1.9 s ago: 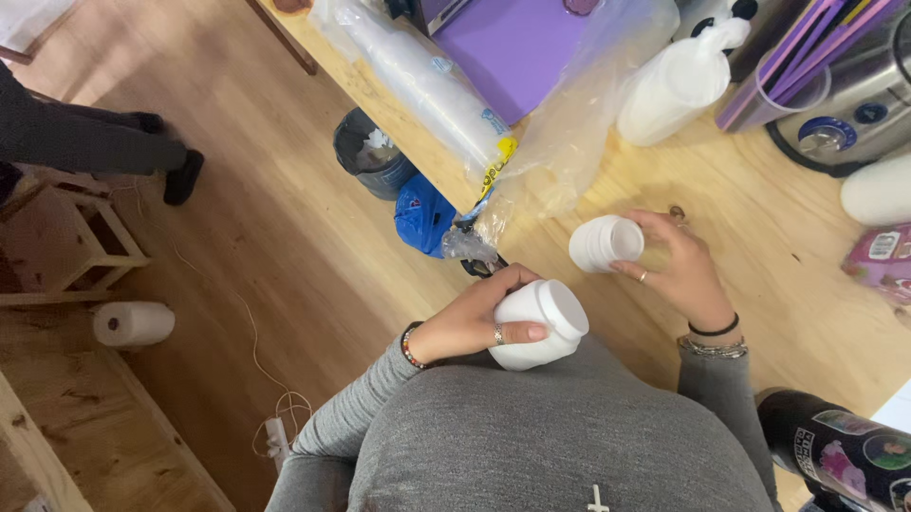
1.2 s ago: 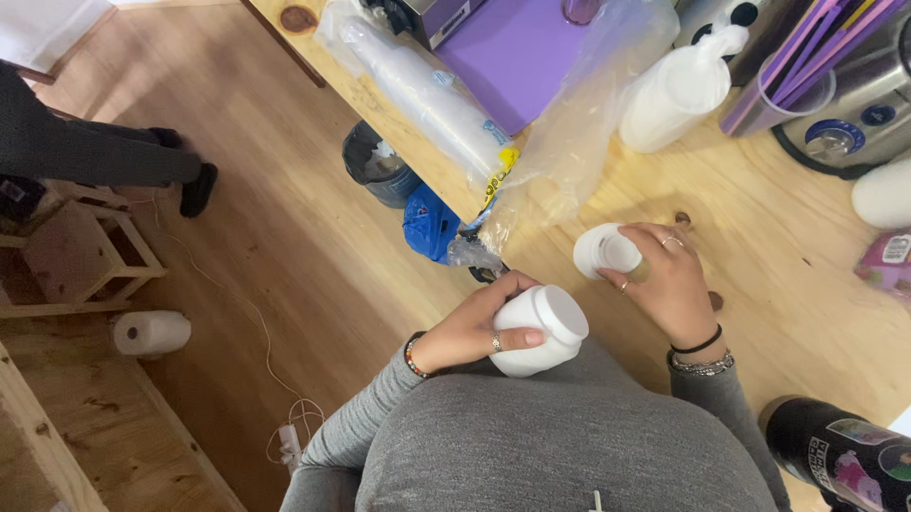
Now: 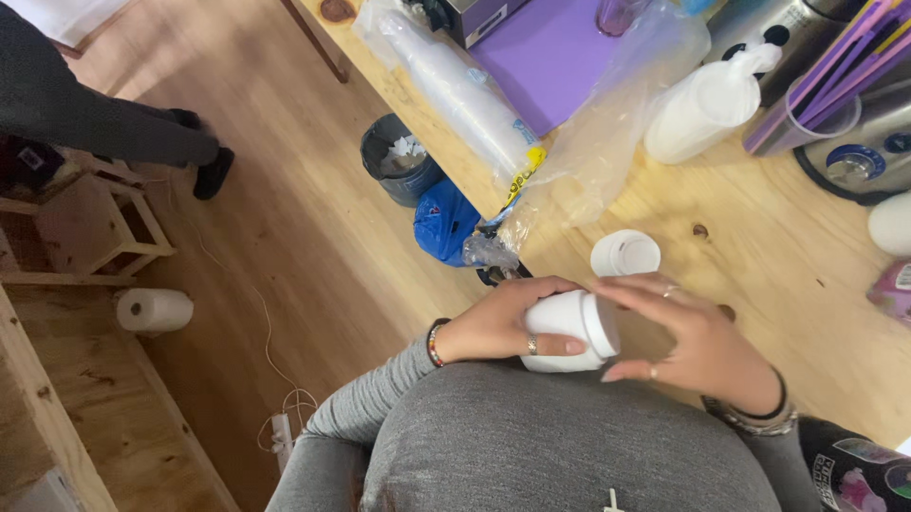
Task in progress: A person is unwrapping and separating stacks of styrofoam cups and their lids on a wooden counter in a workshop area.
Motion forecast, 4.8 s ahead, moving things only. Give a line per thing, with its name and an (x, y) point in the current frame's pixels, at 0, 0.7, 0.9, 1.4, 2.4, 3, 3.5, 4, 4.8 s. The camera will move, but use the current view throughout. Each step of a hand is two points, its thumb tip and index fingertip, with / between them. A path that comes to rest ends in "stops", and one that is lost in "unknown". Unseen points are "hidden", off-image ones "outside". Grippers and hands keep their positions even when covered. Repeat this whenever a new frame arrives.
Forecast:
stack of white cup lids: (569, 331) (579, 342) (580, 344) (593, 354) (584, 345) (582, 340) (574, 333) (573, 335) (567, 327)
white plastic cup lid: hidden hidden hidden hidden hidden hidden hidden (608, 330) (647, 318)
left hand: (577, 352)/(591, 295) (596, 365)/(583, 310) (597, 375)/(584, 313) (609, 398)/(598, 323) (620, 365)/(598, 311) (609, 351)/(580, 311) (594, 341)/(574, 311) (584, 345)/(583, 306) (572, 332)/(569, 304)
right hand: (605, 382)/(593, 290) (592, 388)/(590, 304) (594, 392)/(592, 308) (625, 332)/(607, 331) (601, 304)/(599, 314) (595, 313)/(596, 319) (602, 327)/(586, 298) (604, 371)/(602, 299) (649, 354)/(648, 291)

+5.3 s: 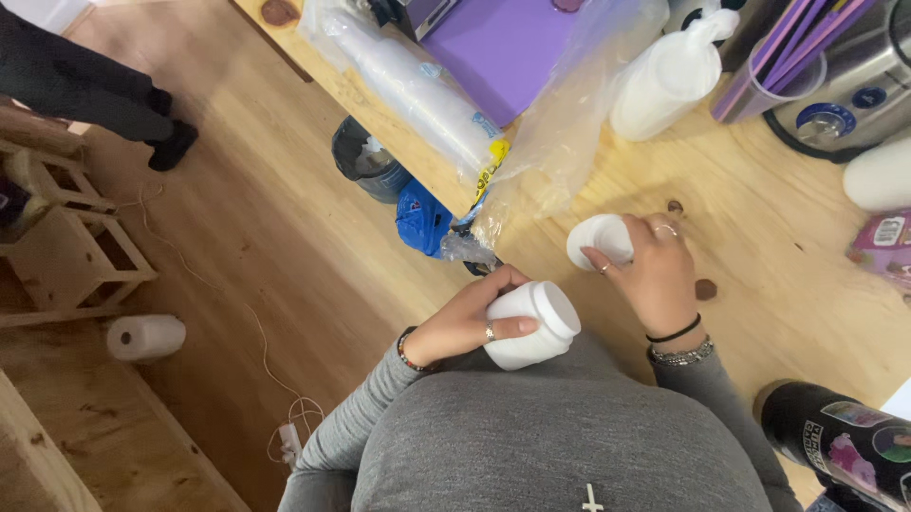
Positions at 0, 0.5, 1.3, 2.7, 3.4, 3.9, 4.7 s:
white plastic cup lid: hidden hidden hidden hidden hidden (577, 335) (639, 261)
left hand: (536, 324)/(534, 293) (539, 318)/(537, 290) (538, 315)/(536, 287) (561, 333)/(569, 287) (556, 309)/(558, 292) (537, 318)/(540, 298) (543, 334)/(537, 291)
right hand: (589, 251)/(625, 221) (592, 259)/(623, 220) (585, 259)/(622, 224) (584, 291)/(574, 298) (555, 289)/(564, 300) (560, 299)/(535, 275) (610, 290)/(647, 228)

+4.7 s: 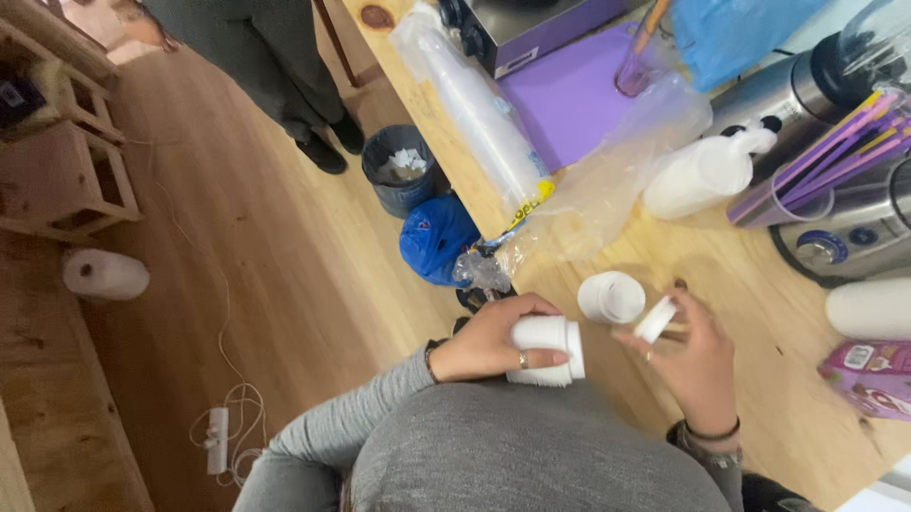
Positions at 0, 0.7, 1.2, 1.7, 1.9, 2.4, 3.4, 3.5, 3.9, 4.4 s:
stack of white cup lids: (545, 350) (538, 340) (542, 344) (545, 345) (545, 342) (547, 339) (551, 333) (552, 332) (557, 340) (550, 342)
white plastic cup lid: (655, 319) (628, 294) stops
left hand: (560, 359)/(558, 322) (556, 348)/(554, 310) (562, 356)/(561, 317) (557, 354)/(555, 318) (556, 351)/(552, 316) (560, 345)/(555, 313) (559, 324)/(568, 302) (570, 348)/(573, 302) (572, 370)/(586, 314) (559, 370)/(574, 317)
right hand: (617, 342)/(662, 295) (625, 327)/(644, 252) (612, 316)/(631, 280) (609, 316)/(634, 282) (609, 311)/(633, 283) (608, 315)/(632, 288) (561, 366)/(568, 307) (562, 367)/(573, 311) (572, 359)/(578, 309) (566, 351)/(563, 315)

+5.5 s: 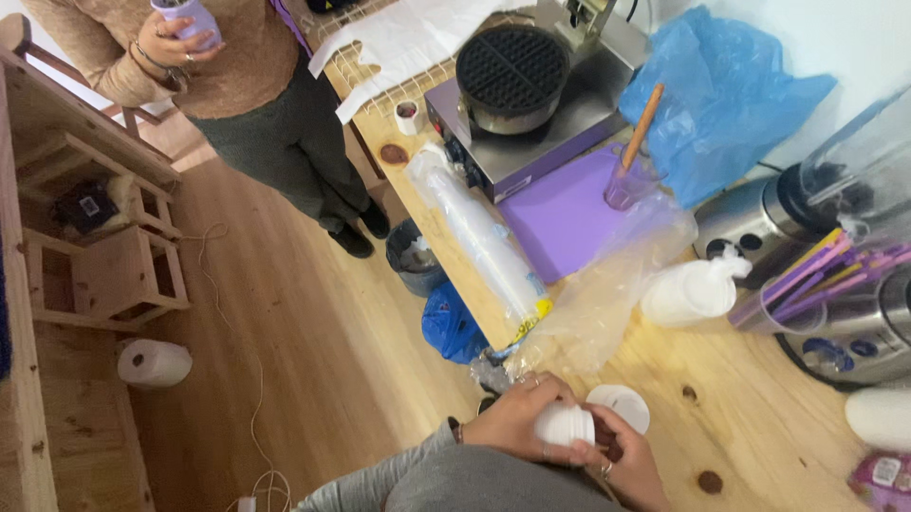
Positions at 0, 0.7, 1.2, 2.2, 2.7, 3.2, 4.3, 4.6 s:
stack of white cup lids: (564, 427) (563, 436) (543, 443) (539, 439) (546, 448) (553, 448) stops
left hand: (578, 457)/(571, 406) (565, 465)/(588, 422) (548, 476)/(566, 415) (543, 466)/(549, 414) (548, 479)/(549, 427) (558, 481)/(550, 434) (556, 454)/(549, 425) (560, 452)/(570, 431)
right hand: (575, 445)/(579, 411) (575, 446)/(582, 415) (555, 451)/(555, 412) (551, 452)/(558, 415) (558, 453)/(560, 426) (565, 450)/(569, 423) (566, 466)/(578, 417) (574, 466)/(584, 422)

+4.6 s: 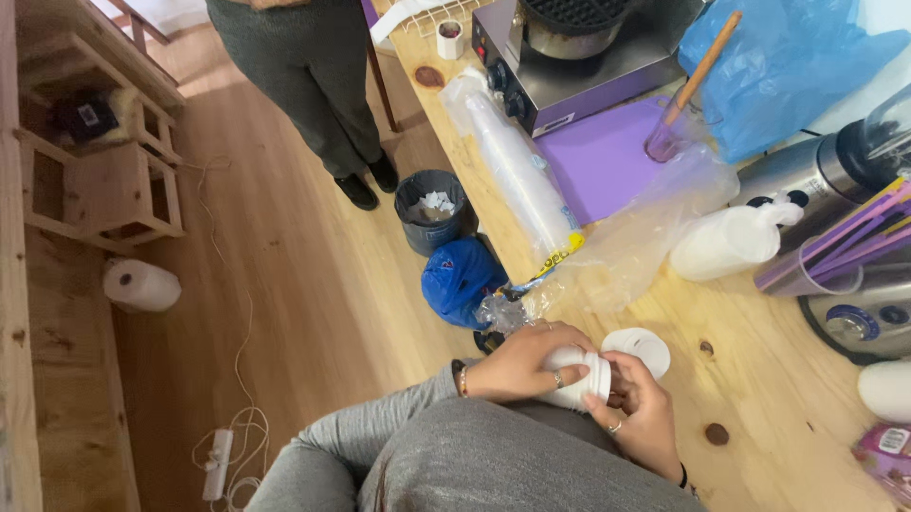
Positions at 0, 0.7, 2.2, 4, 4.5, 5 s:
stack of white cup lids: (575, 378) (569, 375) (553, 365) stops
white plastic cup lid: hidden (613, 382) (724, 374) (663, 353) stops
left hand: (582, 371)/(594, 353) (578, 369)/(597, 348) (569, 368)/(566, 334) (570, 385)/(573, 342) (563, 384)/(567, 341) (557, 396)/(574, 340)
right hand: (585, 398)/(599, 358) (594, 412)/(612, 369) (693, 385)/(739, 371) (727, 496)/(712, 471) unknown

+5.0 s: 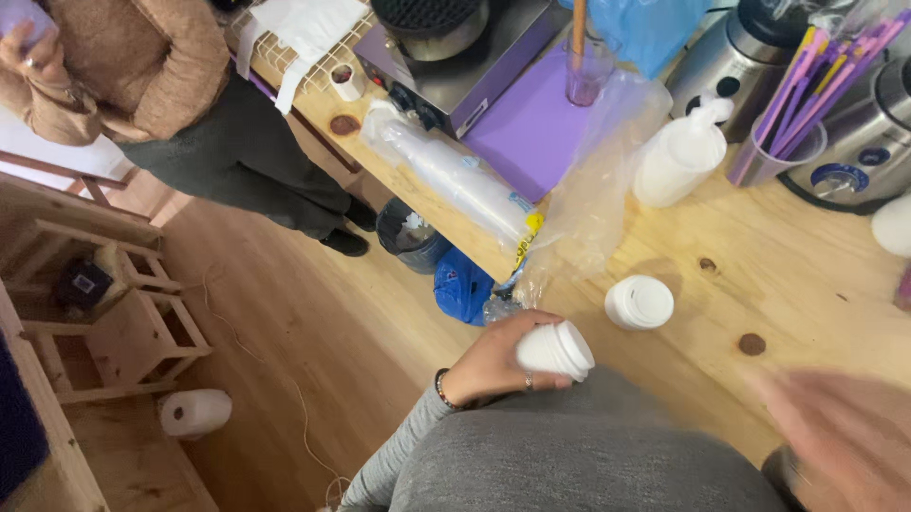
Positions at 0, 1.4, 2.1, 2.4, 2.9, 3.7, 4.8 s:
stack of white cup lids: (554, 351) (548, 341) (575, 357) (572, 352) (571, 353) (587, 352) (583, 354)
left hand: (564, 386)/(561, 323) (555, 343)/(556, 302) (581, 369)/(581, 319) (580, 354)/(577, 314) (579, 350)/(576, 315) (603, 376)/(589, 319) (589, 384)/(587, 315)
right hand: (748, 389)/(715, 337) (632, 309)/(668, 286) (626, 309)/(664, 282) (629, 308)/(666, 281) (624, 309)/(664, 280) (619, 394)/(609, 319) (615, 387)/(617, 326)

